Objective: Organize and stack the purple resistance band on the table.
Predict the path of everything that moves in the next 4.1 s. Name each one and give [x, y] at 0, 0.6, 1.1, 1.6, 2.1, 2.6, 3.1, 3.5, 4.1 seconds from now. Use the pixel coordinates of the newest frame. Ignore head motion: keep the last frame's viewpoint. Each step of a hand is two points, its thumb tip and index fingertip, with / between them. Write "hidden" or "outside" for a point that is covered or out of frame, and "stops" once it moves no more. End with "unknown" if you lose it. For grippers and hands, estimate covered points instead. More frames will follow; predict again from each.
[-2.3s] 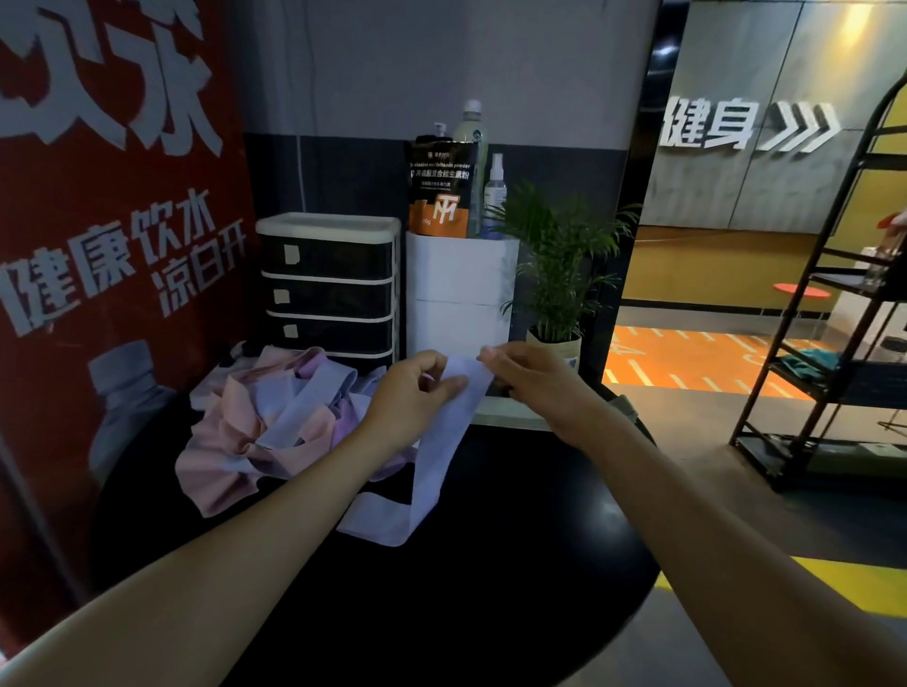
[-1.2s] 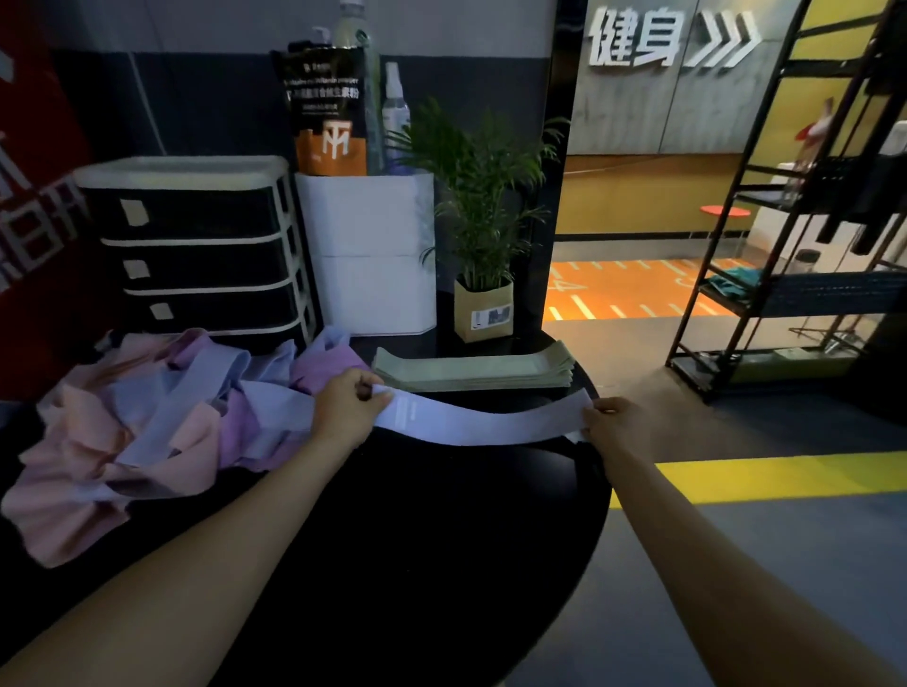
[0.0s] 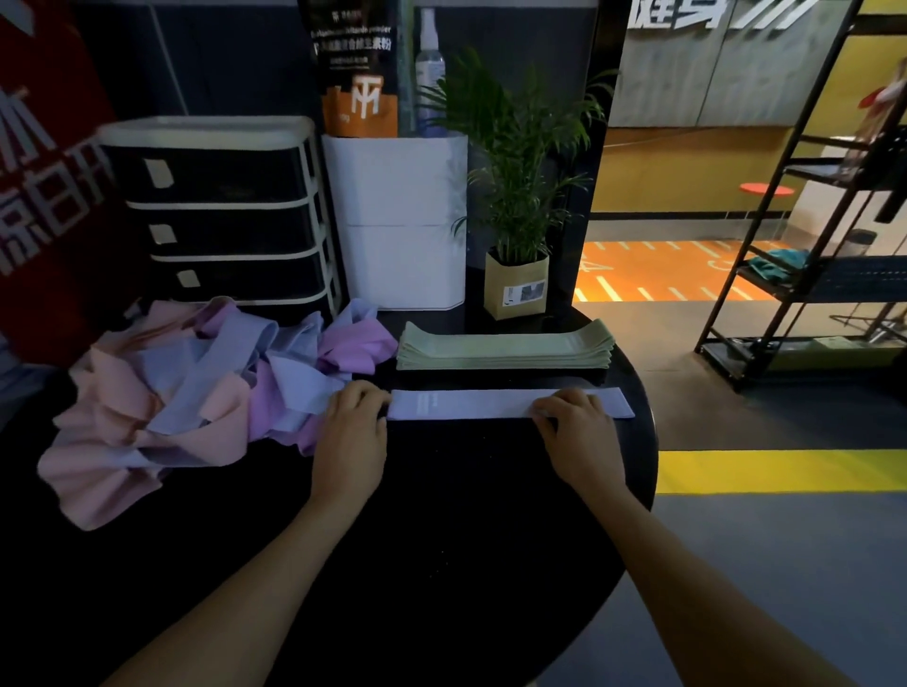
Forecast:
lavender resistance band: [503, 404] [483, 406] stops
lavender resistance band: [305, 384] [292, 375] [263, 356] [257, 315] [201, 360] [228, 345] [234, 427] [238, 414] [342, 284]
left hand: [377, 421]/[385, 402] [337, 407]/[342, 401] [243, 344]/[245, 340] [153, 260]/[181, 266] [150, 224]/[176, 279] [200, 262]/[173, 332] [242, 243]/[192, 313] [234, 221]/[232, 291] [253, 367]/[244, 370]
right hand: [539, 410]/[535, 402] [435, 403]/[429, 385] [296, 379]/[296, 346] [240, 256]/[240, 255] [250, 286]/[254, 269] [290, 305]/[320, 345] [247, 347]/[251, 326] [255, 315]/[266, 319] [434, 220]/[421, 222]

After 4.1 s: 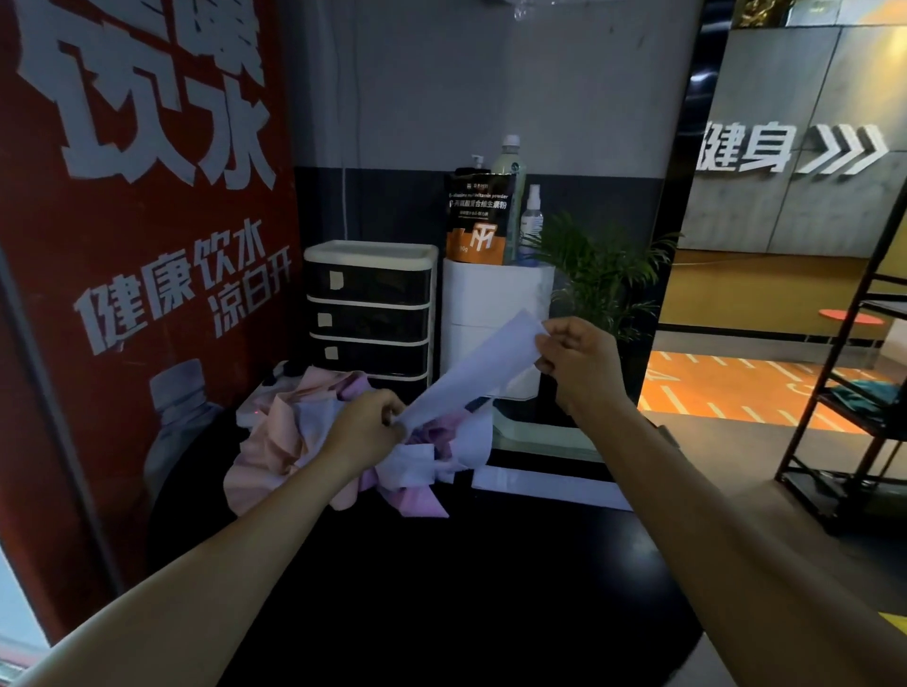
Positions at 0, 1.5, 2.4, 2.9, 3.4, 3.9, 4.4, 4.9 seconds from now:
lavender resistance band: [475, 374] [504, 410] [560, 429] [591, 466] [591, 483] [582, 479] [579, 480] [565, 488]
left hand: [393, 425]/[395, 426] [489, 361]/[492, 347] [464, 353]/[467, 355] [486, 431]/[478, 442] [489, 471]/[483, 457] [487, 482]/[482, 464] [484, 477]/[479, 465] [482, 470]/[487, 459]
right hand: [542, 337]/[533, 337] [519, 342]/[503, 342] [606, 482]/[631, 492] [678, 476]/[685, 468] [697, 507]/[695, 496] [594, 500]/[595, 490] [591, 493]/[584, 488] [570, 491]/[563, 474]

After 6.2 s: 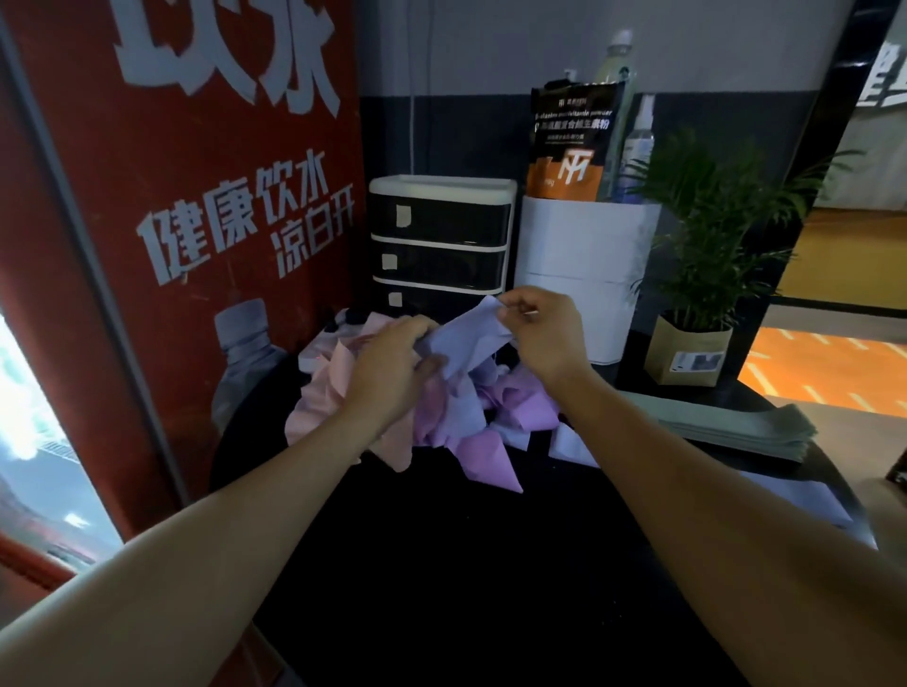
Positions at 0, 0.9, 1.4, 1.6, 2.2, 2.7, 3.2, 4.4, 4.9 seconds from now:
lavender resistance band: [465, 340] [540, 268] [540, 345] [498, 403] [550, 404] [588, 339] [584, 346] [624, 404] [623, 410]
left hand: [447, 355]/[440, 338] [455, 287]/[457, 298] [446, 308]/[456, 309] [477, 309]/[493, 289] [559, 322]/[546, 297] [500, 411]/[496, 391] [465, 373]/[472, 364] [594, 326]/[619, 319] [629, 307]/[655, 318]
right hand: [508, 310]/[494, 305] [625, 246]/[614, 253] [601, 319]/[592, 326] [569, 328]/[565, 338] [572, 290]/[583, 297] [686, 266]/[685, 266] [722, 319]/[725, 334] [626, 307]/[627, 299] [648, 291]/[651, 287]

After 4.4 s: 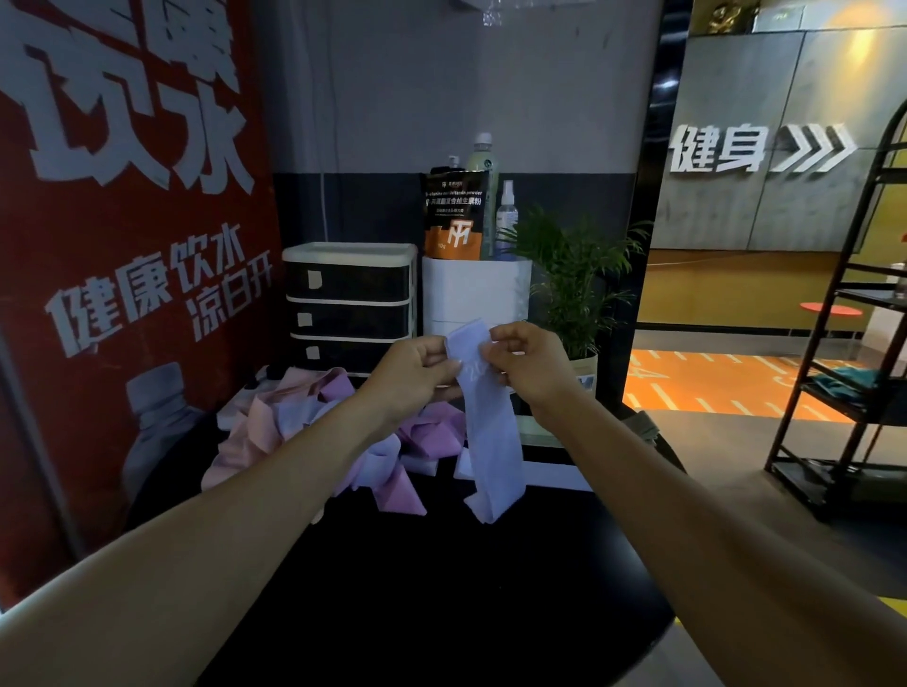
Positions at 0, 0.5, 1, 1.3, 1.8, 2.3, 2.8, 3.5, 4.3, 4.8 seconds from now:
lavender resistance band: [492, 422] [495, 427] [555, 404] [554, 443] [564, 473] [557, 472] [556, 471] [545, 468] stops
lavender resistance band: hidden hidden hidden hidden [377, 450] [377, 450] [377, 450] [377, 450] [358, 407] [365, 332]
pinkish-purple resistance band: hidden hidden hidden hidden [367, 452] [367, 452] [367, 452] [367, 452] [367, 452] [361, 413]
left hand: [459, 362]/[475, 355] [483, 346]/[502, 353] [519, 462]/[517, 431] [465, 453]/[460, 452] [477, 451]/[467, 442] [473, 467]/[465, 450] [466, 470]/[463, 451] [446, 457]/[450, 441] [329, 407]/[336, 401] [297, 356]/[302, 361]
right hand: [482, 346]/[484, 340] [496, 333]/[499, 330] [626, 353]/[614, 359] [671, 419]/[665, 421] [681, 473]/[677, 485] [649, 478]/[652, 464] [588, 480]/[580, 478] [523, 459]/[517, 438] [374, 375]/[359, 378] [405, 274]/[391, 273]

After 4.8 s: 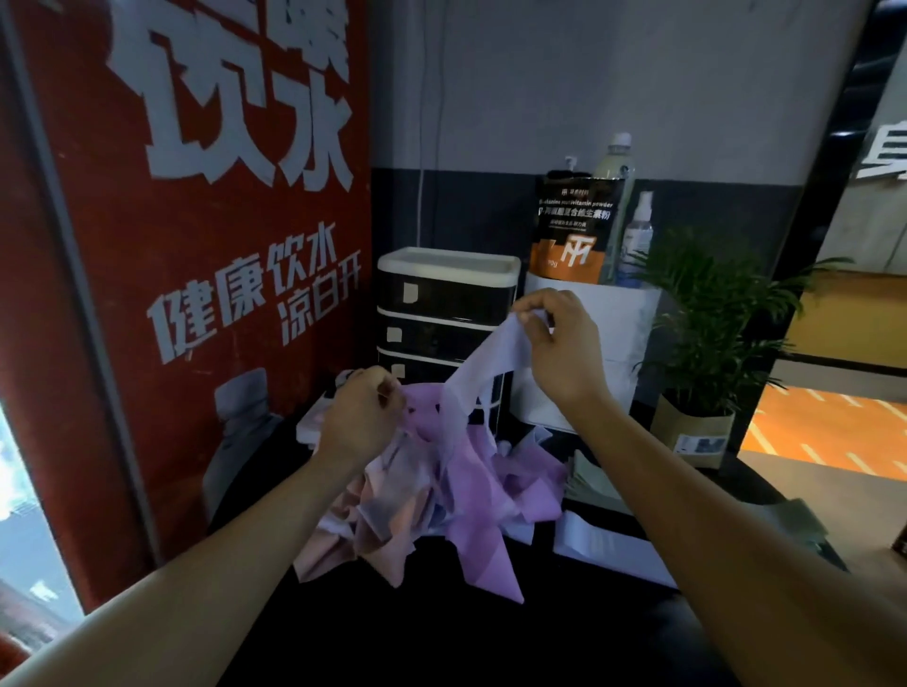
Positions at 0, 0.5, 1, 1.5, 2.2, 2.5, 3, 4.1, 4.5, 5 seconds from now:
lavender resistance band: [475, 375] [494, 419] [540, 533] [549, 536] [524, 520] [534, 469] [575, 479] [699, 520] [715, 566] [712, 577]
pinkish-purple resistance band: [468, 482] [446, 483] [486, 567] [488, 553] [434, 481] [460, 500] stops
left hand: [391, 389]/[397, 396] [398, 413]/[396, 408] [484, 520]/[493, 496] [492, 480]/[486, 474] [432, 404]/[419, 411] [542, 462]/[533, 441] [564, 398]/[569, 401] [581, 514]/[557, 515] [585, 499]/[581, 504] [583, 526]/[575, 518]
right hand: [532, 310]/[514, 307] [557, 354]/[541, 354] [585, 479]/[572, 480] [581, 498]/[571, 496] [586, 436]/[571, 442] [592, 365]/[581, 367] [616, 383]/[612, 391] [855, 491]/[840, 489] [863, 574]/[853, 564] [857, 612]/[848, 606]

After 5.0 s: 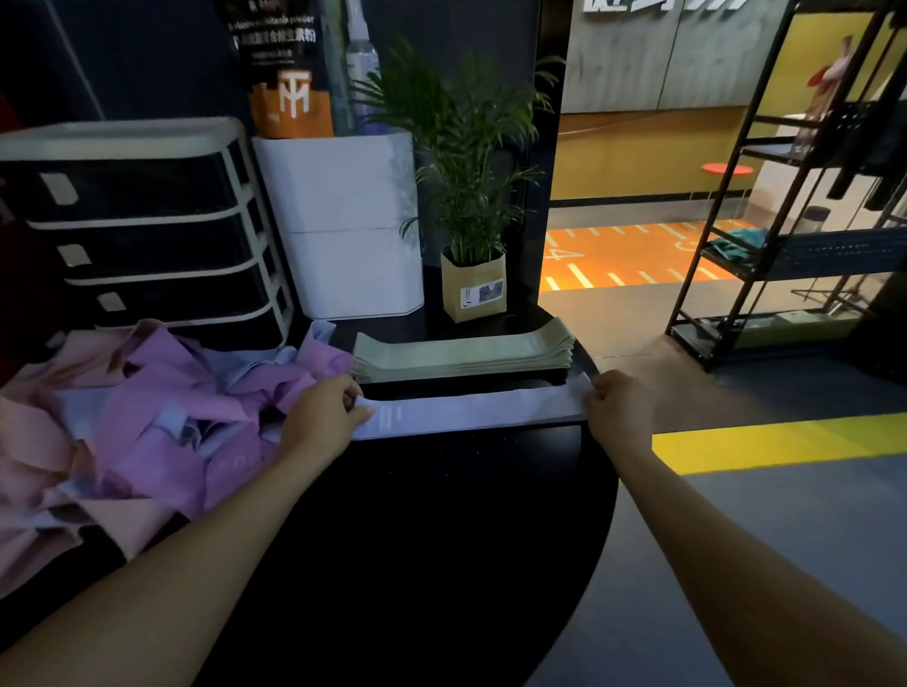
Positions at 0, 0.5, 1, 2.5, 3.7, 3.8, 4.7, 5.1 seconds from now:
lavender resistance band: hidden hidden hidden [283, 438] [165, 277] [151, 279] [165, 361] [224, 338]
left hand: [369, 406]/[358, 401] [368, 424]/[355, 399] [380, 429]/[356, 395] [250, 434]/[259, 406] [134, 304]/[150, 299] [133, 279]/[138, 261] [124, 184]/[135, 197] [230, 207]/[233, 182]
right hand: [594, 394]/[590, 392] [592, 394]/[584, 400] [592, 402]/[583, 408] [342, 431]/[336, 414] [189, 210]/[174, 217] [171, 197]/[154, 204] [133, 196]/[127, 206] [229, 183]/[237, 178]

